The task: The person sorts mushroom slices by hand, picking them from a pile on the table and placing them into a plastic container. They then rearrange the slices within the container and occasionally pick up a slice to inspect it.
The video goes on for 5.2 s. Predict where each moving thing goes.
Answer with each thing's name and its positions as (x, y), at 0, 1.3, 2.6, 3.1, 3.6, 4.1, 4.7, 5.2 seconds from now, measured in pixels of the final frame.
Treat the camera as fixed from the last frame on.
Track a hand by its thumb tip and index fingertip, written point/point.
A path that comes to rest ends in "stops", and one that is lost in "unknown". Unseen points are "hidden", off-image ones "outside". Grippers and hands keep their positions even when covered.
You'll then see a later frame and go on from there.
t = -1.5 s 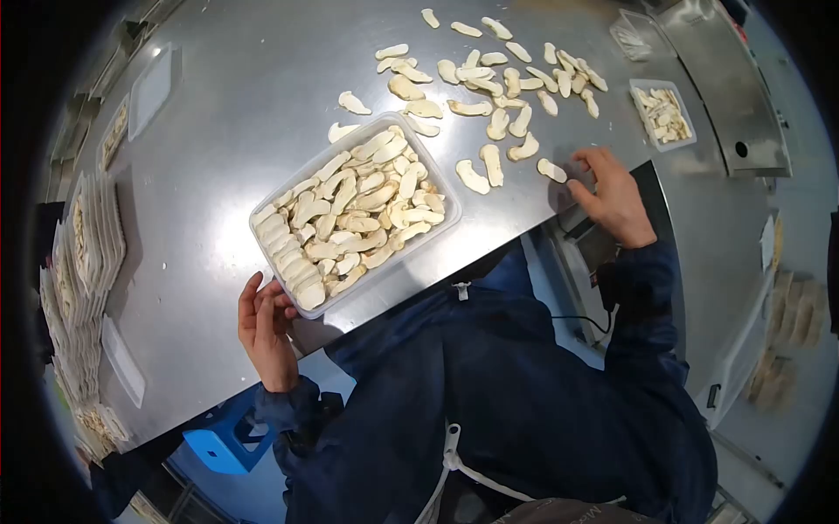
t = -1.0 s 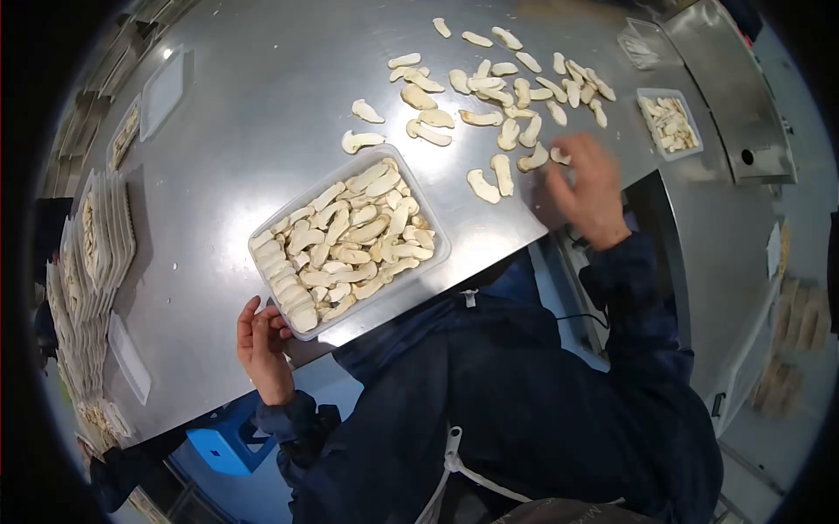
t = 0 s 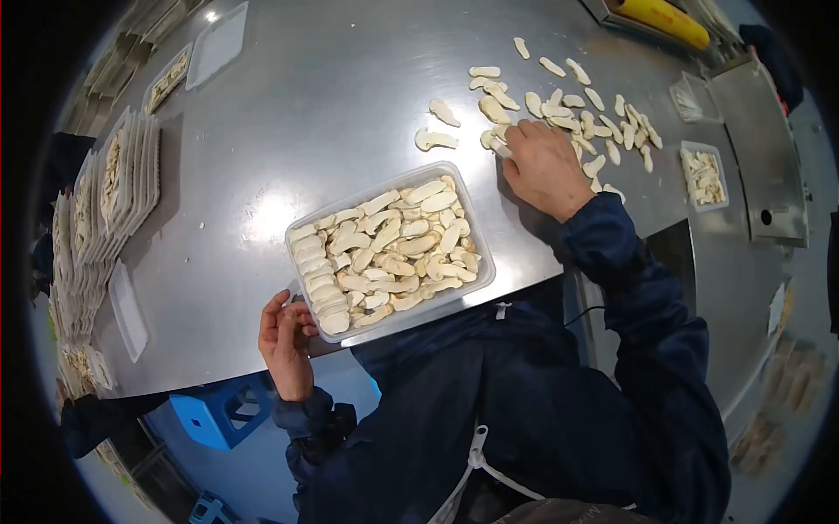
curved cream mushroom slice: (496, 141) (329, 216) (335, 211) stops
broad-capped white mushroom slice: (578, 71) (578, 71) (578, 71) (562, 65) (563, 69) (600, 87) (570, 246) (567, 240)
right hand: (514, 158)/(518, 146) (345, 219)/(342, 208) (604, 125)/(602, 122) (572, 74)/(582, 71) (560, 69)/(572, 65) (593, 102)/(596, 92) (591, 268)/(598, 241) (575, 255)/(581, 242)

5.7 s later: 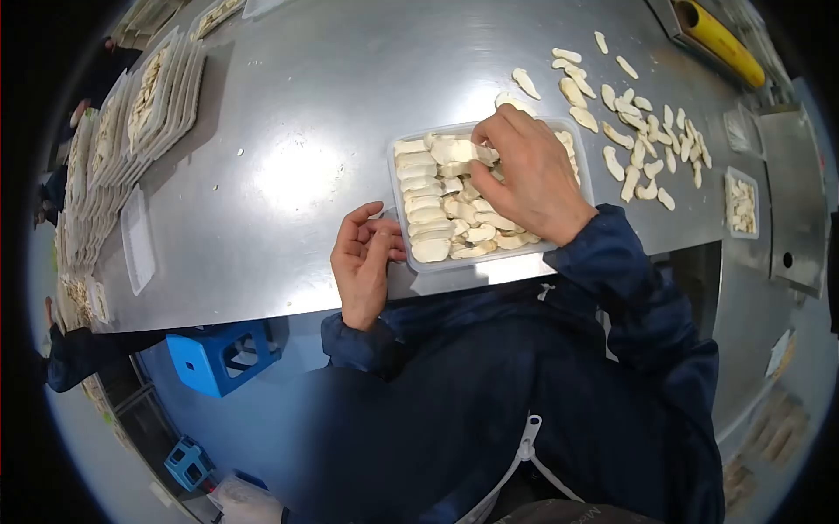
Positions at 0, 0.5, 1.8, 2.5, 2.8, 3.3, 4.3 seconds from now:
brown-tipped mushroom slice: (619, 135) (619, 135) (615, 135) (610, 126) (609, 118) (490, 158) (454, 164)
left hand: (384, 227)/(381, 203) (386, 229)/(383, 205) (339, 250)/(335, 237) (344, 249)/(341, 234) stops
right hand: (485, 163)/(494, 147) (471, 159)/(476, 142) (628, 143)/(629, 133) (626, 123)/(611, 110) (627, 120)/(625, 112) (517, 167)/(520, 156) (662, 112)/(667, 104)

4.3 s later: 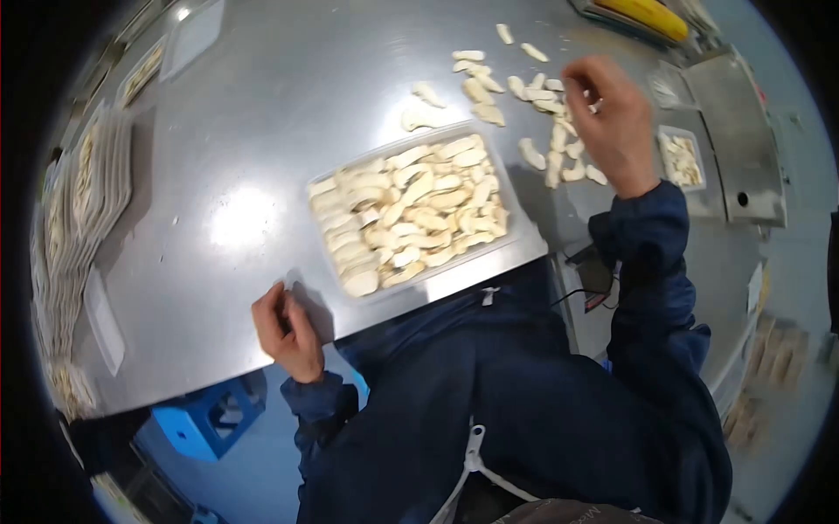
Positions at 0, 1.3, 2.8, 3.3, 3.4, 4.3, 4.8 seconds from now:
long white mushroom slice: hidden (581, 116) (539, 193) (539, 220) (538, 217) (546, 216) (452, 197)
right hand: (566, 91)/(569, 81) (590, 122)/(587, 108) (565, 204)/(562, 191) (558, 229)/(560, 214) (559, 228)/(563, 213) (566, 227)/(564, 208) (480, 212)/(479, 193)

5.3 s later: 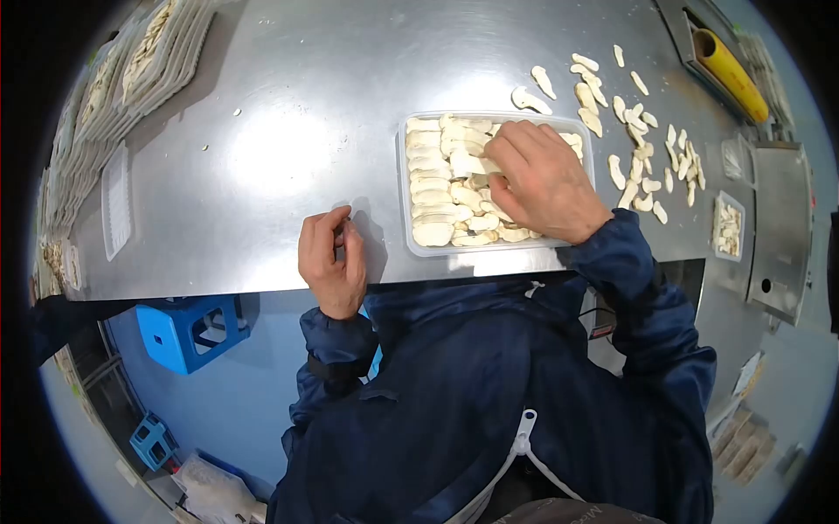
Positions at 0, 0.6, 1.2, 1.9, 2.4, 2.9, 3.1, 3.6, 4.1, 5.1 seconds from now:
long white mushroom slice: (472, 162) (626, 208) (611, 218) stops
slender cream mushroom slice: (595, 90) (595, 90) (595, 90) (595, 90) (603, 87) (602, 125) (602, 125) (603, 129) (607, 127) (610, 120)
right hand: (500, 178)/(502, 159) (631, 230)/(641, 221) (643, 148)/(653, 143) (628, 109)/(628, 99) (618, 103)/(620, 99) (617, 138)/(623, 128) (616, 136)/(622, 129) (611, 138)/(617, 129) (613, 137)/(621, 130) (627, 143)/(634, 135)

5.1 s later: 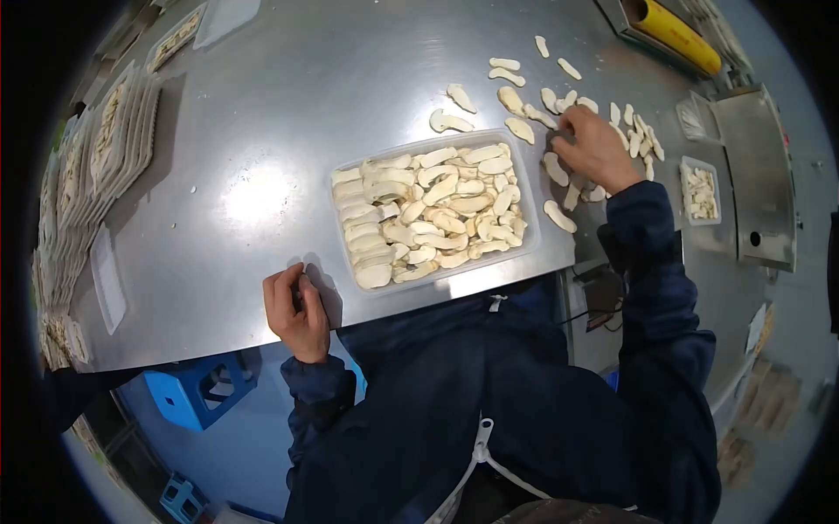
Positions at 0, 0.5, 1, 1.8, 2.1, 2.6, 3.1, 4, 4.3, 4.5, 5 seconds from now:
slender cream mushroom slice: (540, 117) (539, 115) (495, 159) (395, 198) stops
wide-capped curved mushroom slice: (451, 122) (451, 122) (451, 122) (451, 122) (451, 122) (449, 121) (448, 106) (401, 215) (394, 211) stops
right hand: (561, 137)/(568, 126) (558, 125)/(565, 121) (515, 171)/(524, 157) (422, 204)/(425, 191) (426, 202)/(428, 185) (472, 117)/(478, 108) (460, 102)/(464, 92) (426, 217)/(425, 208) (419, 211)/(414, 206) (419, 211)/(414, 205) (433, 201)/(431, 190)

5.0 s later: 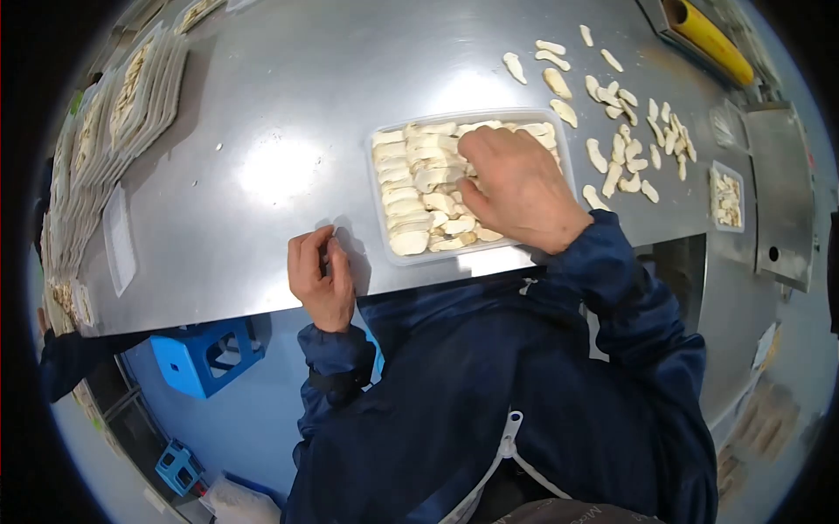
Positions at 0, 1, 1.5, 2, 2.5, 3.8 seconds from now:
long white mushroom slice: (595, 199) (595, 199) (595, 199) (595, 199) (595, 199) (508, 190)
right hand: (481, 169)/(480, 158) (564, 87)/(576, 82) (579, 91)/(585, 79) (577, 93)/(583, 83) (678, 119)/(674, 119) (539, 202)/(540, 187)

